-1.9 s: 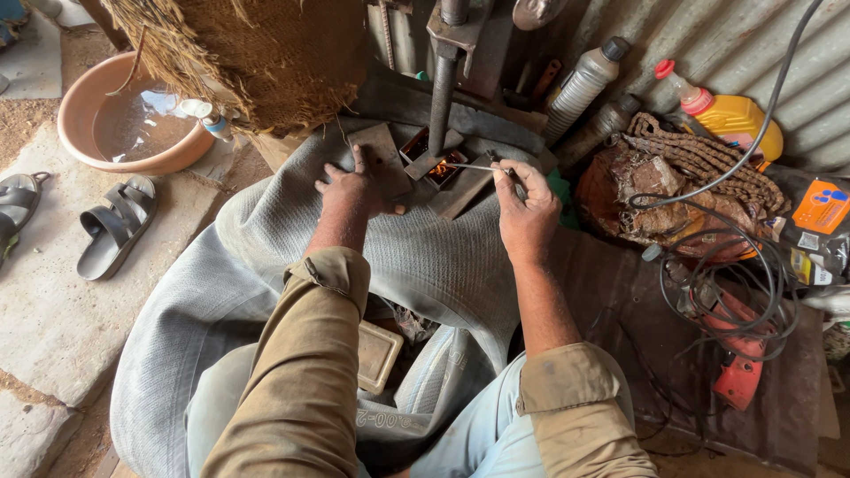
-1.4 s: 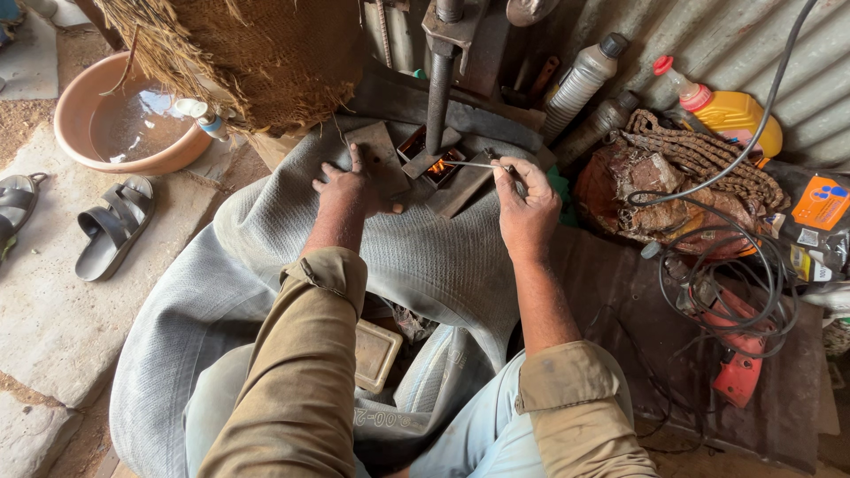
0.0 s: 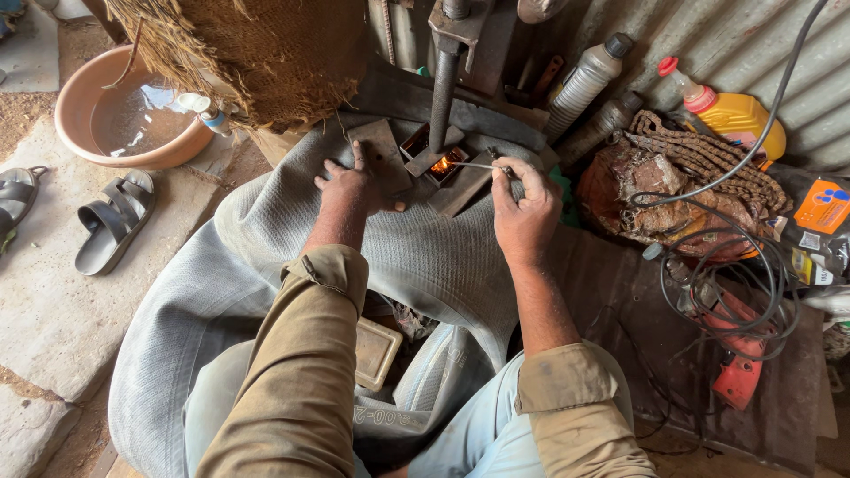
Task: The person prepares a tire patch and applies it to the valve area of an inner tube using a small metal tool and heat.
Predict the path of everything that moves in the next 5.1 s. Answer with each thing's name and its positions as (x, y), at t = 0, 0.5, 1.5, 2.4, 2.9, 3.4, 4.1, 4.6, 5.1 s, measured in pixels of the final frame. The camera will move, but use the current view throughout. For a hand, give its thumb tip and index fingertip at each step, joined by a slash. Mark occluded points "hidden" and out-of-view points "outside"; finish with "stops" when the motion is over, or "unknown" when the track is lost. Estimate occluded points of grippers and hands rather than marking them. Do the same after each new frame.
left hand: (405, 215)/(367, 145) (406, 211)/(359, 140) (402, 209)/(351, 136) (401, 210)/(355, 140) (404, 210)/(354, 137) (403, 211)/(353, 138) (404, 209)/(353, 137) (404, 211)/(356, 140) (400, 209)/(350, 137)
right hand: (497, 170)/(499, 163) (492, 172)/(495, 163) (482, 173)/(483, 163) (488, 172)/(490, 163) (492, 171)/(493, 162) (502, 174)/(508, 171) (496, 173)/(501, 172) (494, 174)/(498, 172) (515, 167)/(518, 161)

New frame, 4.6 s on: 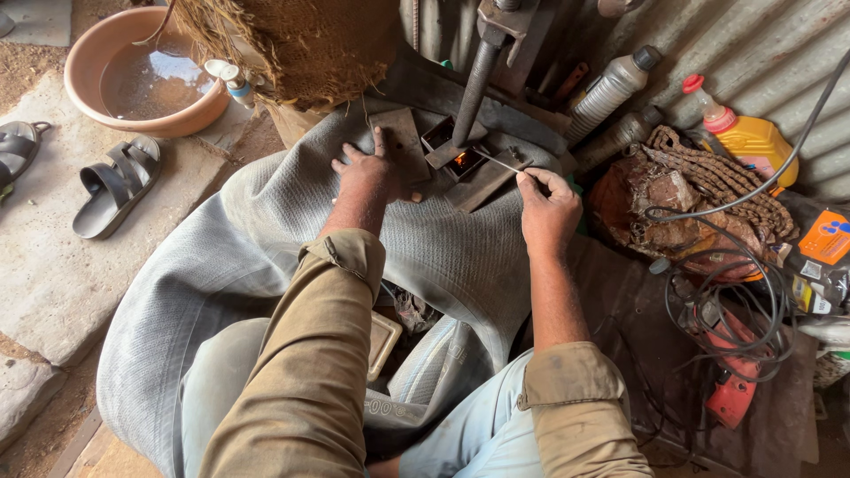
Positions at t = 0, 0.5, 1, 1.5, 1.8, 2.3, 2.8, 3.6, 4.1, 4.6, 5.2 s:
thin metal rod: (502, 163) (509, 158) (510, 104) hidden hidden hidden (494, 96) (501, 96) (534, 135) (532, 154) (531, 160)
left hand: (422, 203)/(379, 127) (419, 201)/(374, 124) (418, 201)/(370, 124) (420, 198)/(372, 126) (421, 198)/(373, 126) (422, 197)/(374, 126) (419, 196)/(372, 125) (417, 199)/(369, 119) (418, 203)/(382, 128) (420, 200)/(360, 123) (365, 224)/(322, 182)
right hand: (520, 174)/(523, 173) (542, 169)/(545, 163) (528, 94)/(527, 87) (508, 69)/(502, 73) (505, 64)/(498, 74) (501, 69)/(500, 69) (499, 82)/(497, 80) (521, 82)/(521, 81) (582, 150)/(583, 143) (583, 156)/(583, 155) (578, 160)/(577, 158)

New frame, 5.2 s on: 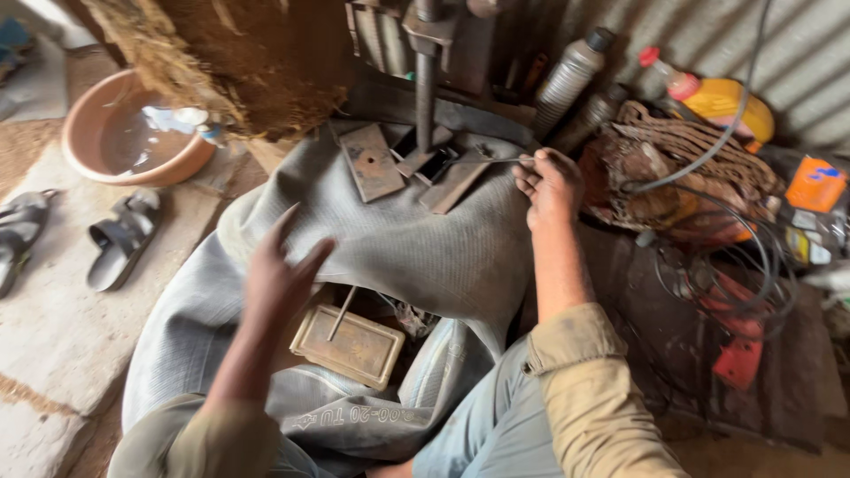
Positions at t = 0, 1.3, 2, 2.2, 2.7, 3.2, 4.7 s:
thin metal rod: (497, 161) (394, 240) (378, 206) stops
tan plastic box with lid: (348, 345) (348, 345) (344, 339) (343, 330) (346, 330) (343, 329) (291, 370)
left hand: (339, 245)/(295, 210) (336, 366)/(317, 347) (321, 328)/(303, 339) (308, 318)/(310, 318) (348, 329)/(345, 322) (343, 323)/(335, 317) (334, 241)/(336, 242)
right hand: (540, 155)/(540, 153) (417, 255)/(423, 244) (381, 394)/(380, 376) (377, 387)/(375, 370) (380, 361)/(381, 347) (383, 358)/(384, 343) (358, 271)/(363, 255)

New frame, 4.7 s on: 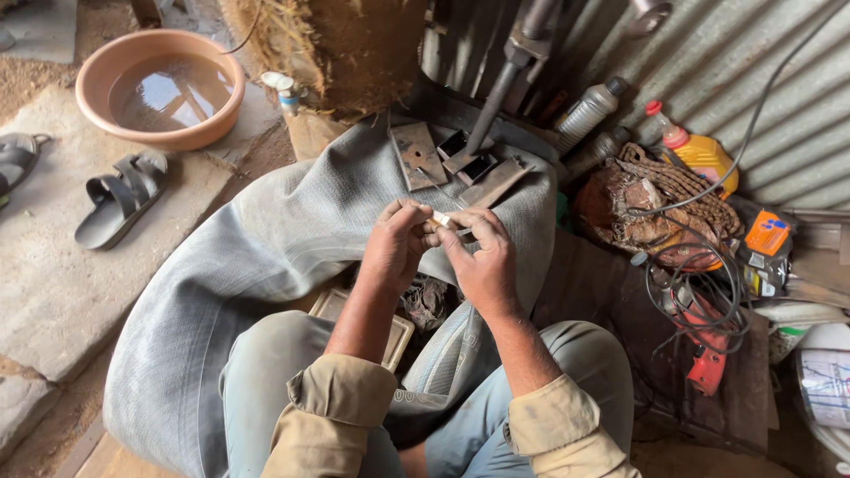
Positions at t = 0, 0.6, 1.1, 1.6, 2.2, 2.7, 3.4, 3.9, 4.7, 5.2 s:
small orange matchbox: (436, 223) (434, 213) (428, 210) (433, 219) (442, 209) (440, 209) (446, 214) (417, 195) (412, 194) (408, 197)
matchstick: hidden hidden hidden hidden (478, 220) (492, 219) (483, 207) (513, 156) (489, 163) (482, 166)
left hand: (422, 206)/(421, 208) (419, 194)/(427, 197) (404, 189)/(423, 187) (422, 193)/(446, 195) (429, 199)/(445, 189) (449, 217)/(445, 194) (450, 221)/(435, 180) (431, 197)/(403, 175) (429, 191)/(400, 178) (425, 191)/(398, 181)
right hand: (445, 231)/(453, 218) (443, 232)/(444, 220) (434, 242)/(437, 215) (439, 238)/(437, 227) (492, 214)/(496, 209) (502, 223)/(503, 214) (493, 203)/(494, 198) (519, 161)/(520, 158) (490, 164)/(492, 165) (489, 166)/(491, 169)

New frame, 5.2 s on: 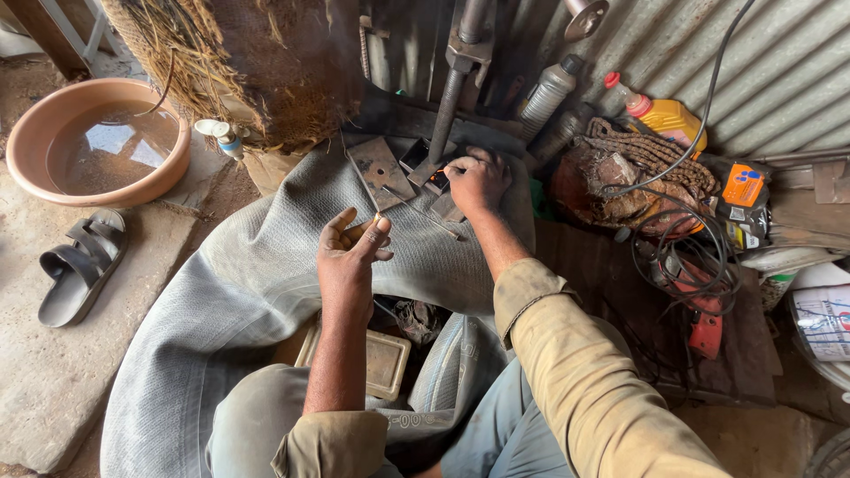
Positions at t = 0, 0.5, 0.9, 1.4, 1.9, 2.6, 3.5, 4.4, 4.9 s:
tan plastic box with lid: (364, 360) (364, 360) (364, 360) (364, 360) (364, 360) (364, 360) (355, 345) (421, 352) (421, 352)
left hand: (382, 221)/(354, 211) (382, 222)/(355, 212) (382, 223)/(354, 213) (381, 223)/(353, 213) (376, 219)/(346, 211) (226, 288)/(232, 281) (323, 352)/(330, 345) (400, 241)/(361, 154) (394, 244)/(358, 166)
right hand: (449, 169)/(451, 172) (449, 170)/(450, 173) (447, 170)/(450, 173) (448, 170)/(451, 172) (486, 155)/(482, 151) (543, 223)/(537, 216) (530, 219)/(522, 216) (486, 236)/(483, 230) (442, 248)/(458, 242)

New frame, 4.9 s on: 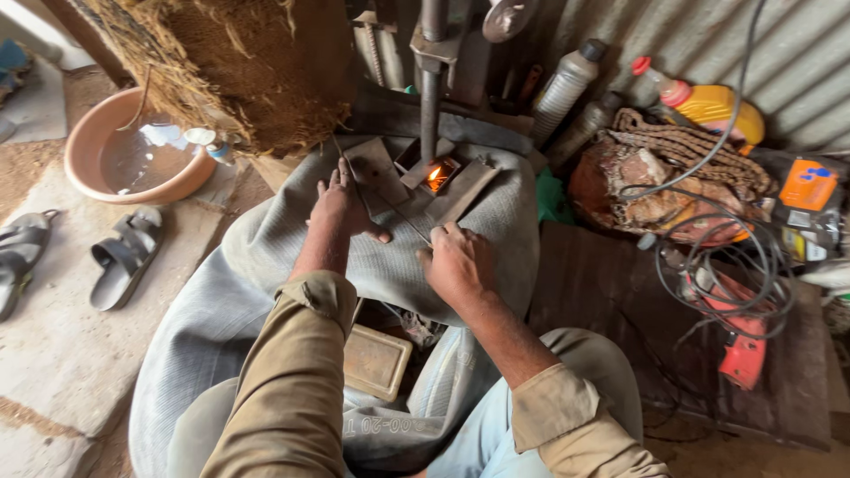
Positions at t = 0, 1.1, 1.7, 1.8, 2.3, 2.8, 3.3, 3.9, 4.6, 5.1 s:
thin metal rod: (406, 222) (496, 188) (476, 168) (476, 160) (484, 163) (485, 176) (476, 180) (472, 180) stops
left hand: (383, 244)/(350, 164) (377, 156)/(356, 145) (377, 165)/(352, 151) (379, 166)/(353, 151) (374, 167)/(353, 155) (378, 166)/(359, 154) stops
right hand: (420, 253)/(437, 247) (521, 189)/(524, 187) (499, 172)/(503, 163) (501, 166)/(504, 157) (505, 174)/(506, 162) (508, 177)/(508, 166) (493, 183)/(493, 172) (489, 184)/(488, 173) stops

